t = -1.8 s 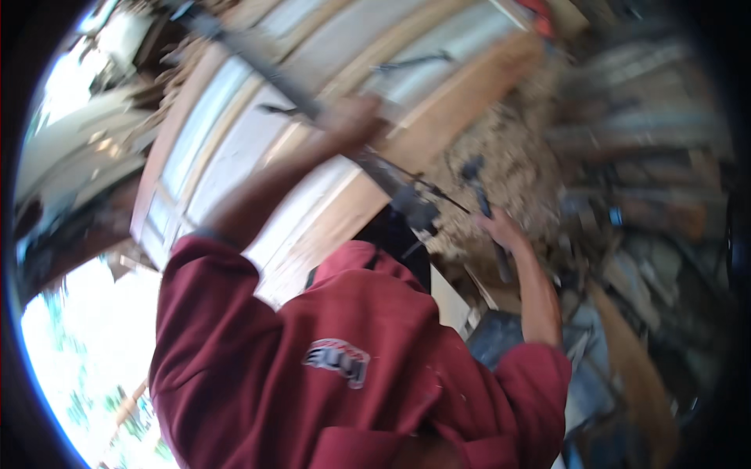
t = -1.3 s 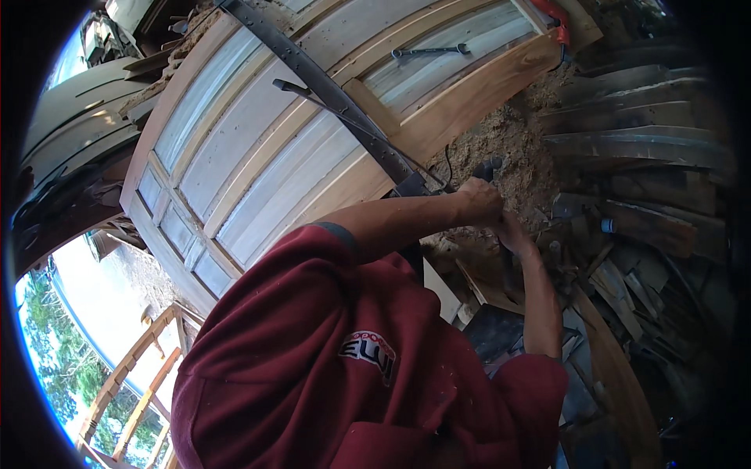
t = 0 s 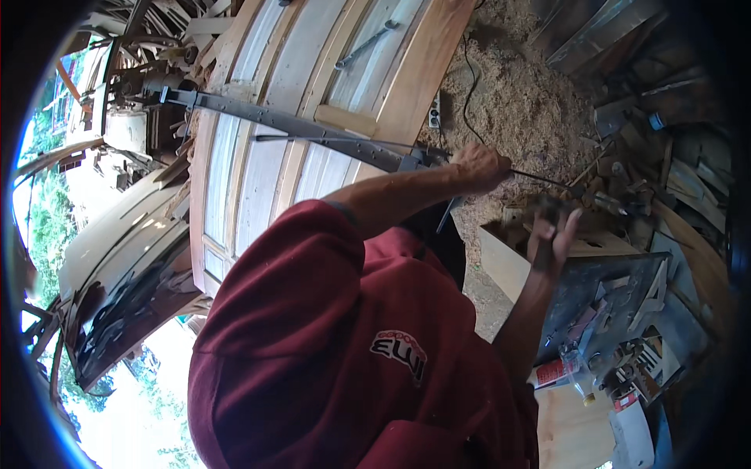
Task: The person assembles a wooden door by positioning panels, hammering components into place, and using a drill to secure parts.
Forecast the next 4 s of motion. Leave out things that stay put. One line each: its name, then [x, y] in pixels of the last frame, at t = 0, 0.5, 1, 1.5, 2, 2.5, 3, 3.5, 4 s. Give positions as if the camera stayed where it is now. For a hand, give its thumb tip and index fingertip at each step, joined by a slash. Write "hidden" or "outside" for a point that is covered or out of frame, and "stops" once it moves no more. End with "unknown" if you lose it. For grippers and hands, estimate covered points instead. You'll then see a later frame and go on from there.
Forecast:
claw hammer: [544, 234] [557, 209] [506, 233] [453, 191] [463, 187] [446, 184] [494, 184] [454, 184] [490, 186]
left hand: [510, 179]/[497, 171] [538, 194]/[526, 183] [546, 191]/[536, 187] [537, 192]/[536, 186] [537, 198]/[536, 193] [537, 196]/[536, 193] [544, 199]/[539, 193] stops
right hand: [573, 212]/[559, 203] [574, 185]/[573, 182] [503, 221]/[507, 216] [449, 211]/[440, 212] [450, 213]/[451, 209] [444, 217]/[443, 212] [439, 221]/[439, 216] [430, 226]/[444, 216] [447, 219]/[455, 212]

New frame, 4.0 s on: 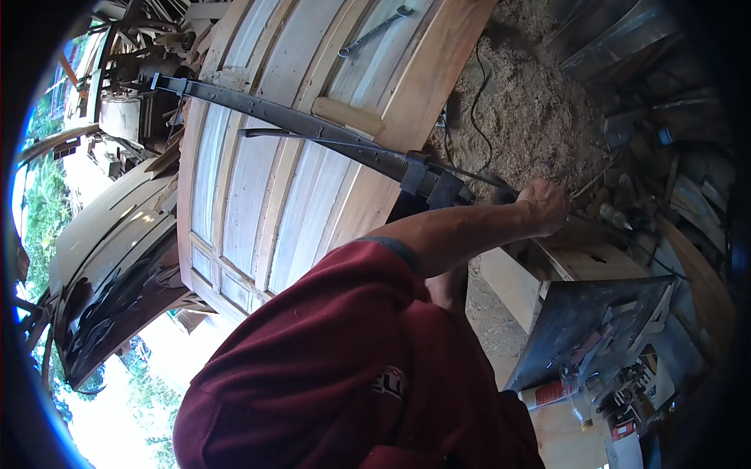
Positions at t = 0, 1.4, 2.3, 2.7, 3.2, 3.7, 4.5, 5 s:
claw hammer: [502, 198] [471, 199] [505, 204] [502, 203] [523, 266] [469, 228] [485, 242] [474, 240]
thin metal rod clamp: [420, 158] [417, 158] [419, 161] [444, 154] [417, 156] [443, 160] [440, 151] [441, 152]
left hand: [558, 219]/[555, 212] [561, 222]/[557, 214] [562, 223]/[557, 219] [566, 219]/[566, 215] [365, 106]/[342, 97] [276, 102]/[265, 116] [280, 93]/[276, 98] [276, 100]/[275, 98]
right hand: [454, 233]/[462, 225] [435, 236]/[445, 227] [447, 242]/[451, 236] [498, 235]/[487, 236] [533, 243]/[521, 246] [477, 218]/[465, 226] [494, 216]/[484, 226] [472, 214]/[468, 226]

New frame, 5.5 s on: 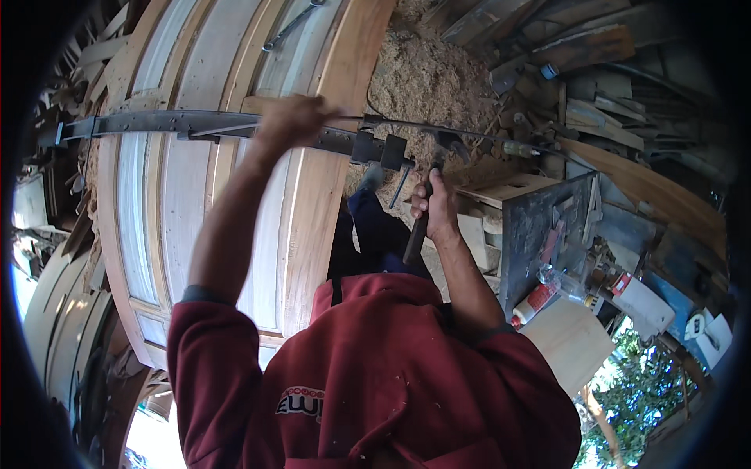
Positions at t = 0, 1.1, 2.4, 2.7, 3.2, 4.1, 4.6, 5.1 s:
claw hammer: [431, 188] [412, 181] [402, 185] [393, 186] [404, 184] [442, 193] [393, 186] [404, 185]
thin metal rod clamp: [373, 118] [389, 122] stops
left hand: [337, 108]/[314, 107] [374, 116]/[335, 120] [386, 125]/[351, 116] [389, 126]/[355, 116] [384, 126]/[351, 117] [389, 127]/[354, 114] stops
right hand: [437, 170]/[428, 180] [409, 165]/[405, 173] [398, 182]/[402, 185] [388, 184]/[393, 186] [400, 185]/[406, 187] [420, 182]/[423, 187] [387, 184]/[394, 183] [390, 193]/[399, 189]

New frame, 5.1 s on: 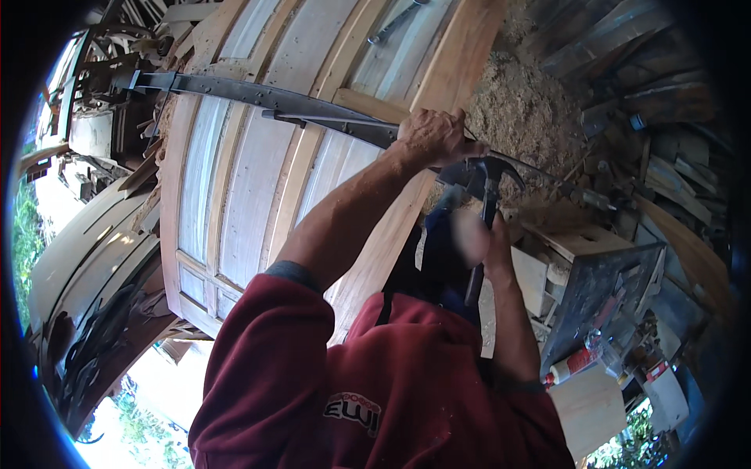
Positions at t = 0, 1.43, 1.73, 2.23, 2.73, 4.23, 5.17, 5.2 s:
claw hammer: [487, 217] [511, 224] [507, 219] [510, 226] [514, 223] [522, 233] [515, 228] [508, 227]
right hand: [472, 222]/[481, 219] [485, 200]/[487, 206] [497, 215]/[499, 219] [502, 216]/[504, 220] [504, 215]/[507, 220] [516, 210]/[517, 211] [496, 208]/[501, 207] [494, 207]/[499, 206]

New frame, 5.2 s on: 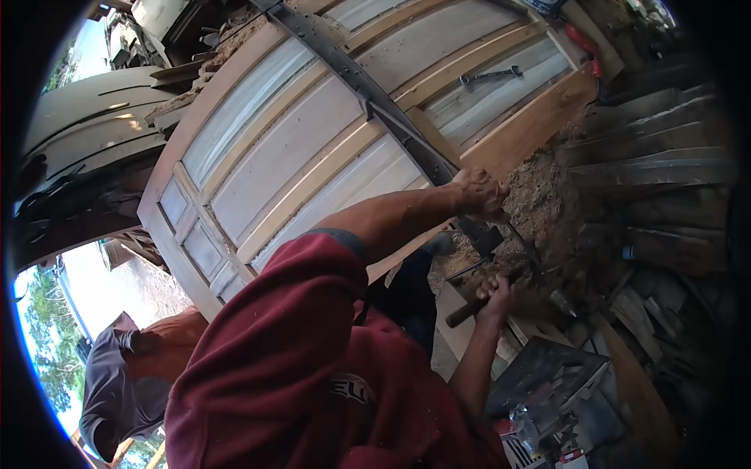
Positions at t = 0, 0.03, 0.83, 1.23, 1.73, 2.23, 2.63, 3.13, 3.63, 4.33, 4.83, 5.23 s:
claw hammer: [495, 291] [490, 287] [501, 257] [504, 290] [491, 271] [495, 268] [490, 268] [493, 270] [519, 321] [544, 111] [535, 98] [535, 98]
thin metal rod clamp: [507, 223] [507, 222] [499, 217] [501, 219] [500, 218] [501, 217] [500, 220] [501, 221] [506, 223] [487, 202] stops
left hand: [505, 217]/[491, 194] [506, 219]/[492, 195] [500, 222]/[487, 197] [499, 219]/[486, 192] [502, 217]/[488, 192] [499, 218]/[485, 192] [499, 219]/[488, 192] [502, 225]/[489, 200] [502, 219]/[480, 205] [374, 114]/[368, 108] [357, 152]/[334, 133] [342, 145]/[331, 135]
right hand: [488, 268]/[492, 269] [486, 266]/[490, 268] [489, 250]/[493, 252] [498, 277]/[498, 282] [474, 267]/[480, 270] [474, 266]/[481, 268] [470, 268]/[476, 269] [465, 269]/[471, 269] [514, 316]/[514, 321] [535, 120]/[541, 122] [577, 128]/[579, 129] [590, 65]/[599, 72]

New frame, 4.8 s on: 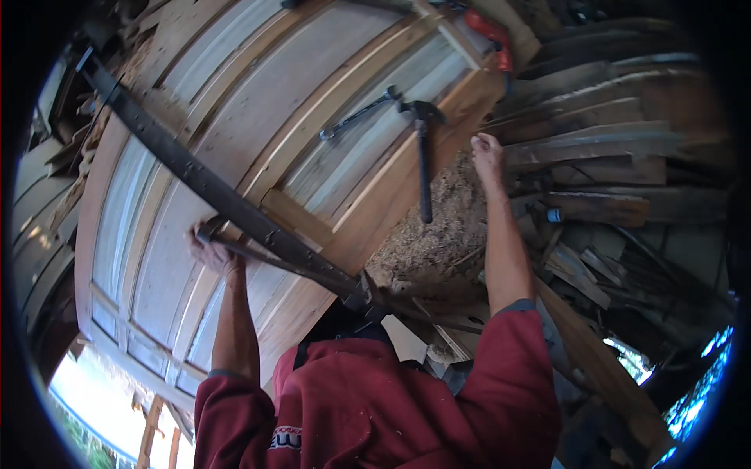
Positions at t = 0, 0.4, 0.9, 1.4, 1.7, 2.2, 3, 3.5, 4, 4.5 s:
orange electric drill: [490, 32] [490, 32] [491, 25] [486, 48] [546, 100] [267, 220] [209, 232] [199, 222] [205, 216] [206, 213]
left hand: [231, 232]/[202, 223] [212, 238]/[199, 230] [207, 235]/[197, 228] [214, 232]/[196, 226] [218, 224]/[202, 219] [219, 224]/[202, 219] unknown
right hand: [473, 136]/[477, 134] [492, 52]/[504, 57] [501, 57]/[503, 59] [522, 73]/[506, 71] [569, 144]/[552, 117] [369, 237]/[354, 159] [305, 238]/[278, 168] [280, 217]/[248, 149] [280, 211]/[252, 144] [278, 206]/[250, 144]

